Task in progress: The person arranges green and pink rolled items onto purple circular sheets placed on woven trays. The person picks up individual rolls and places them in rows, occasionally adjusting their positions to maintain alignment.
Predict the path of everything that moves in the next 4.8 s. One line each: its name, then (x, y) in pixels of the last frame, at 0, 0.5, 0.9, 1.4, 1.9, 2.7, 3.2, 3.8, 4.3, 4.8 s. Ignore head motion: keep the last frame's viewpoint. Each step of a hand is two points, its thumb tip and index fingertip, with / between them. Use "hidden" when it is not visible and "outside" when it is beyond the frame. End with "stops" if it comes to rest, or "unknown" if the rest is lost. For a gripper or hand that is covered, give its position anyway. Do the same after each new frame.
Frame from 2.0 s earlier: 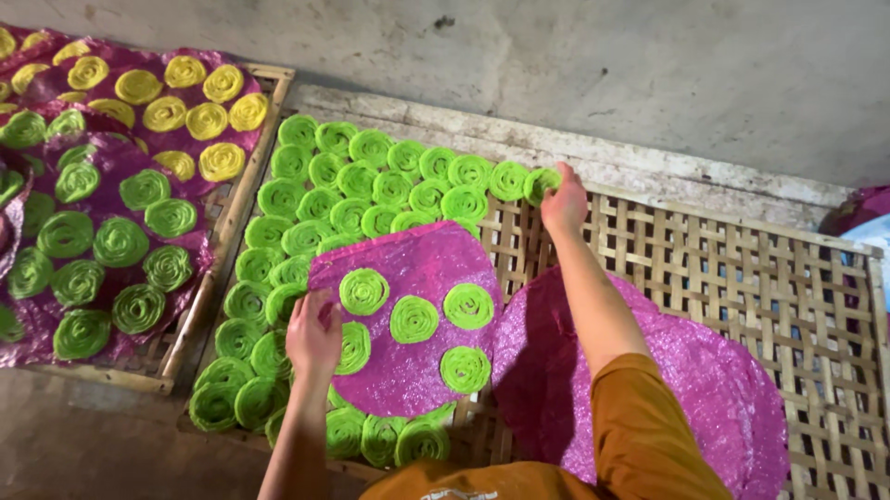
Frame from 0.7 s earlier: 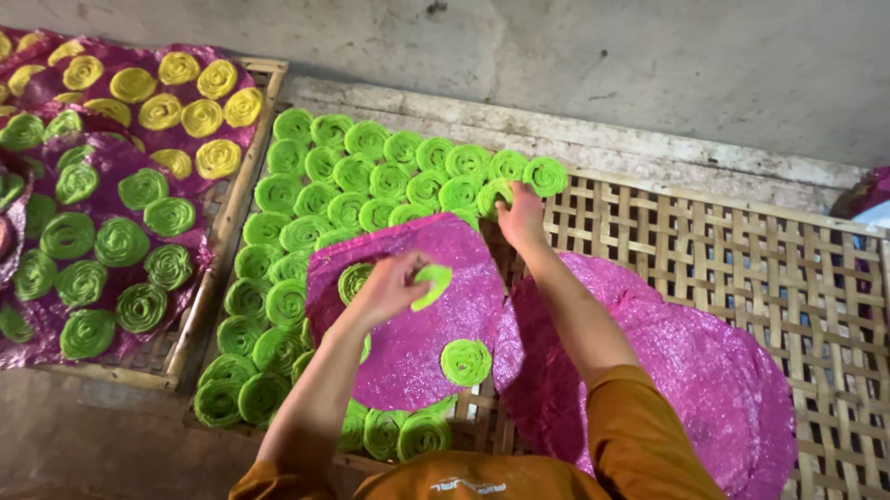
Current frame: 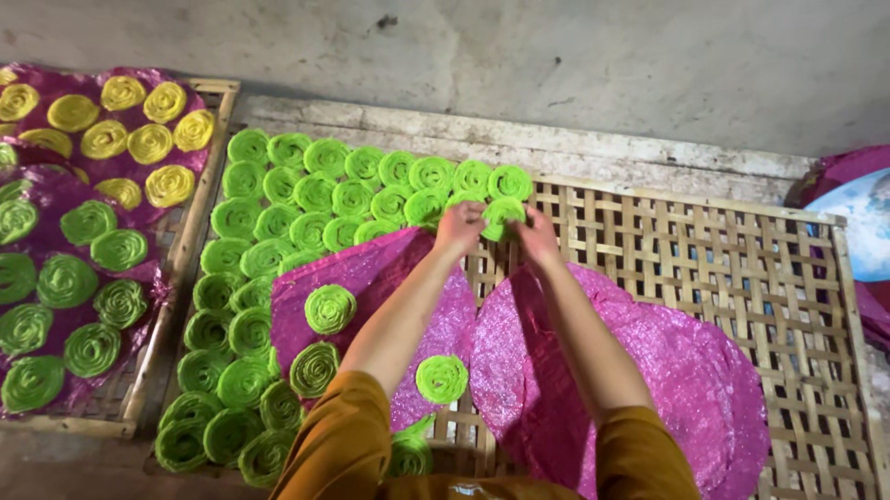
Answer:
green spiral roll: (441, 378) (441, 378) (441, 378) (441, 378) (441, 378) (441, 378) (429, 363) (536, 273) (546, 172) (553, 185)
round purple plastic sheet: (373, 328) (373, 328) (373, 328) (373, 328) (373, 328) (373, 328) (373, 328) (374, 343) (391, 312) (501, 373)
stack of round purple sheets: (620, 385) (620, 385) (620, 385) (623, 420) (639, 420) (755, 382) (777, 385) stops
left hand: (484, 222)/(483, 208) (468, 231)/(469, 216) (330, 335)/(331, 322) (390, 361)/(387, 345) (380, 380)/(379, 362) (409, 400)/(404, 379) (414, 348)/(392, 338) (481, 348)/(456, 312) (454, 328)/(457, 307) (471, 346)/(459, 320)
right hand: (509, 222)/(509, 209) (503, 211)/(511, 188) (583, 284)/(592, 251) (595, 336)/(633, 310) (702, 389)/(720, 377) (837, 366)/outside (687, 376)/(692, 364) (537, 266)/(538, 262) (547, 171)/(546, 161) (558, 196)/(569, 169)

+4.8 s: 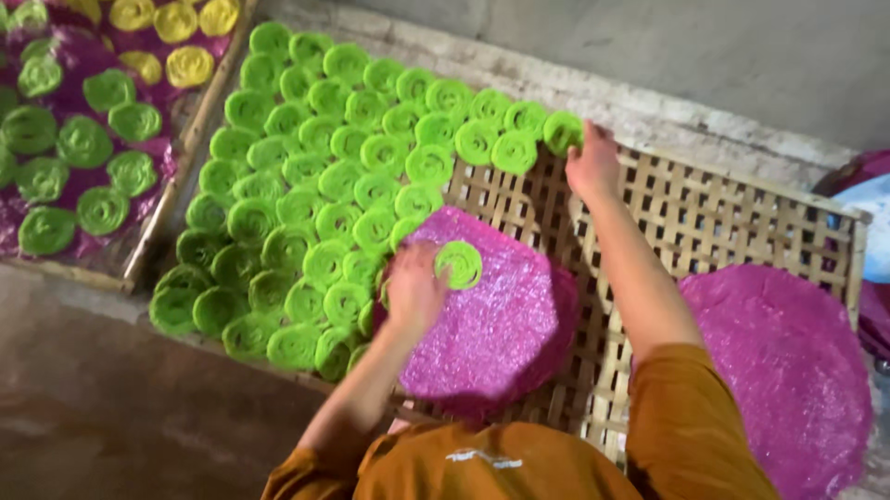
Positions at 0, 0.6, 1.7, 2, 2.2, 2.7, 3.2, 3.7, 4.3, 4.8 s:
green spiral roll: (458, 264) (513, 267) (545, 150) (545, 150) (545, 150) (545, 150) (545, 150) (545, 150) (545, 150) hidden
green spiral roll: (300, 272) (300, 272) (300, 272) (424, 285) (464, 311) (595, 141) (588, 119) (588, 119) (588, 119) hidden
round purple plastic sheet: (476, 311) (477, 302) (477, 302) (477, 302) (477, 302) (477, 302) (477, 302) (596, 269) (672, 366) (672, 366)
left hand: (452, 283)/(444, 257) (518, 261)/(504, 234) (455, 228)/(452, 208) (422, 290)/(419, 266) (473, 317)/(454, 299) (490, 310)/(486, 296) (486, 312)/(485, 297) (489, 351)/(488, 333) (353, 414)/(351, 398) (41, 336)/(38, 327)
right hand: (568, 149)/(584, 122) (532, 255)/(513, 247) (531, 214)/(539, 190) (464, 293)/(457, 279) (478, 290)/(459, 294) (611, 138)/(612, 122) (566, 172)/(580, 156) (687, 274)/(695, 273) (563, 338)/(591, 328) (161, 246)/(151, 227)

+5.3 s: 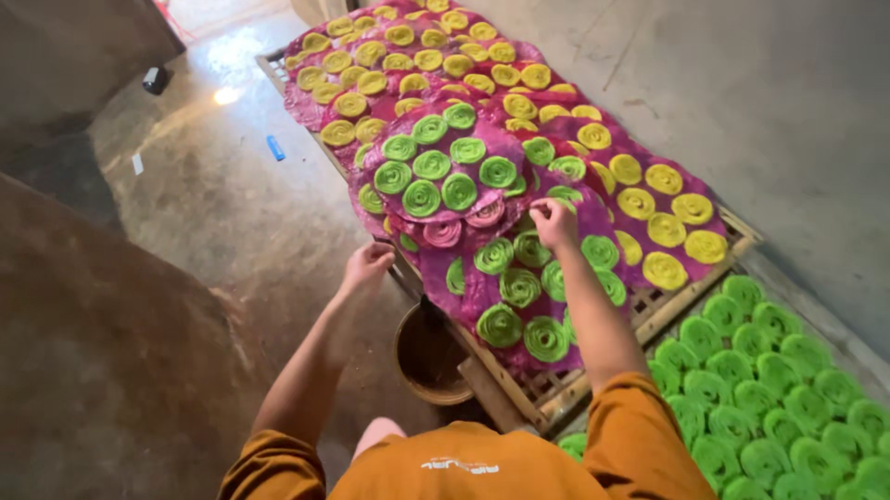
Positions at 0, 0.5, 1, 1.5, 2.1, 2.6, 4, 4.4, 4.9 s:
round purple plastic sheet: (442, 164) (444, 156) (448, 165) (465, 173) (464, 187) (535, 232) (658, 478) stops
green spiral roll: (460, 115) (460, 115) (460, 115) (460, 115) (460, 115) (460, 115) outside outside outside
green spiral roll: (430, 129) (430, 129) (430, 129) (430, 129) (430, 129) (430, 129) (430, 129) (734, 477) (748, 496)
left hand: (393, 255)/(392, 250) (394, 186)/(368, 169) (393, 191)/(387, 189) (400, 190)/(399, 179) (396, 194)/(394, 184) (470, 191)/(480, 177) (664, 446)/(670, 423) (690, 449)/(691, 429) (707, 465)/(703, 439)
right hand: (529, 209)/(532, 204) (523, 172)/(542, 174) (533, 183)/(539, 184) (559, 195)/(565, 195) (534, 196)/(544, 192) (623, 284)/(644, 290) outside outside outside

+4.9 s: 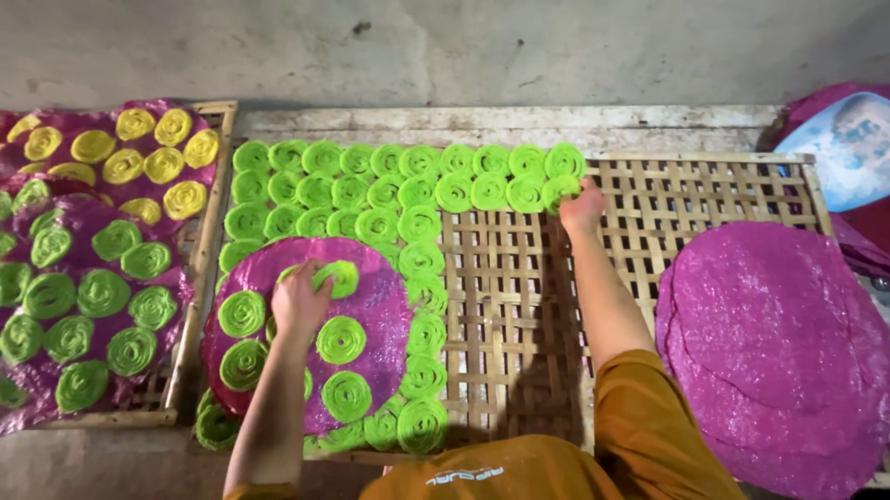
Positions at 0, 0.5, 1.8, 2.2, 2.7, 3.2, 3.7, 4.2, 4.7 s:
green spiral roll: (335, 279) (435, 270) (456, 215) (441, 214) stops
green spiral roll: (291, 279) (404, 288) (396, 270) (476, 255) (459, 249) (442, 248) stops
green spiral roll: (341, 340) (341, 340) (341, 340) (341, 340) (351, 331) (455, 300) (459, 282) (444, 281) (444, 281)
green spiral roll: (346, 396) (346, 396) (346, 396) (346, 396) (346, 396) (349, 385) (358, 384) (459, 326) (453, 320)
left hand: (331, 277)/(319, 262) (430, 300)/(420, 278) (406, 269)/(394, 262) (362, 293)/(356, 275) (339, 331)/(332, 319) (360, 379)/(358, 353) (354, 391)/(348, 379) (286, 311)/(279, 285) (288, 324)/(283, 311)
right hand: (563, 189)/(577, 176) (452, 268)/(444, 268) (453, 225)/(459, 208) (481, 254)/(481, 246) (458, 258)/(464, 228) (466, 299)/(468, 285) (459, 306)/(466, 286) (462, 327)/(459, 307) (456, 326)/(451, 292)

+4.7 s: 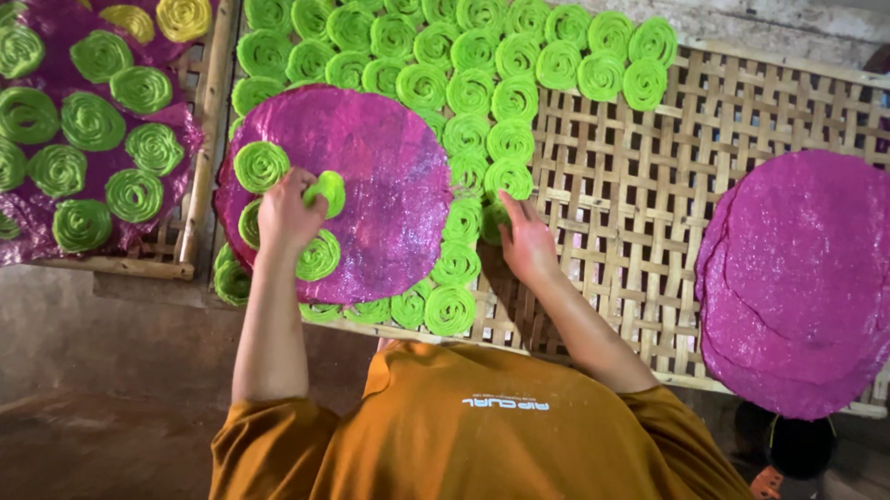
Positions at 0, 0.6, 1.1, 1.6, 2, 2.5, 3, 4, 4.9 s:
green spiral roll: (325, 193) (489, 260) (473, 266) (478, 259) stops
green spiral roll: (316, 254) (306, 252) (296, 259) (324, 264) (466, 311) stops
green spiral roll: (260, 165) (260, 165) (260, 165) (260, 165) (260, 165) (260, 165) (248, 153) (525, 93) (534, 103)
green spiral roll: (257, 224) (257, 224) (257, 224) (257, 224) (257, 224) (257, 224) (257, 224) (254, 211) (559, 140)
left hand: (319, 199)/(314, 184) (309, 251)/(275, 226) (277, 262)/(231, 243) (342, 281)/(328, 263) (360, 283)/(357, 263) (283, 250)/(274, 237) (245, 162)/(218, 160) (245, 204)/(219, 192) (469, 227)/(466, 206)
right hand: (502, 226)/(504, 188) (497, 259)/(496, 238) (479, 272)/(489, 235) (413, 305)/(399, 294) (472, 313)/(468, 299) (479, 304)/(485, 289) (483, 296)/(495, 273) (526, 95)/(534, 82) (569, 129)/(558, 126)

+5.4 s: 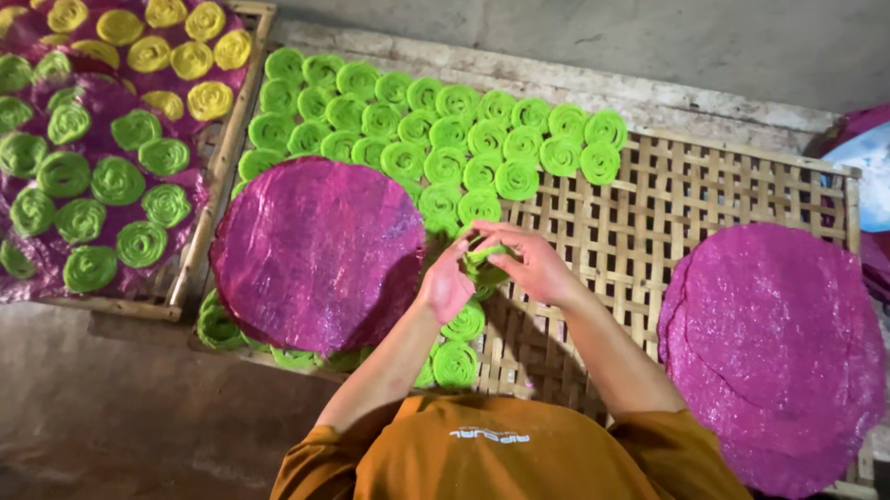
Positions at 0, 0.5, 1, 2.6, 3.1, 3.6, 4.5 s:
round purple plastic sheet: (317, 254) (317, 254) (317, 254) hidden (763, 372) stops
green spiral roll: (485, 257) (519, 246) (546, 186) (536, 182) stops
pink spiral roll: hidden hidden hidden (322, 194) (352, 194) (560, 202) (571, 190)
left hand: (459, 242)/(483, 229) (511, 243)/(511, 229) (531, 184)/(533, 169) (316, 196)/(299, 172) (364, 195)/(358, 184) (363, 217)/(344, 190) (361, 224)/(348, 204)
right hand: (492, 258)/(480, 247) (533, 239)/(529, 224) (550, 189)/(558, 174) unknown

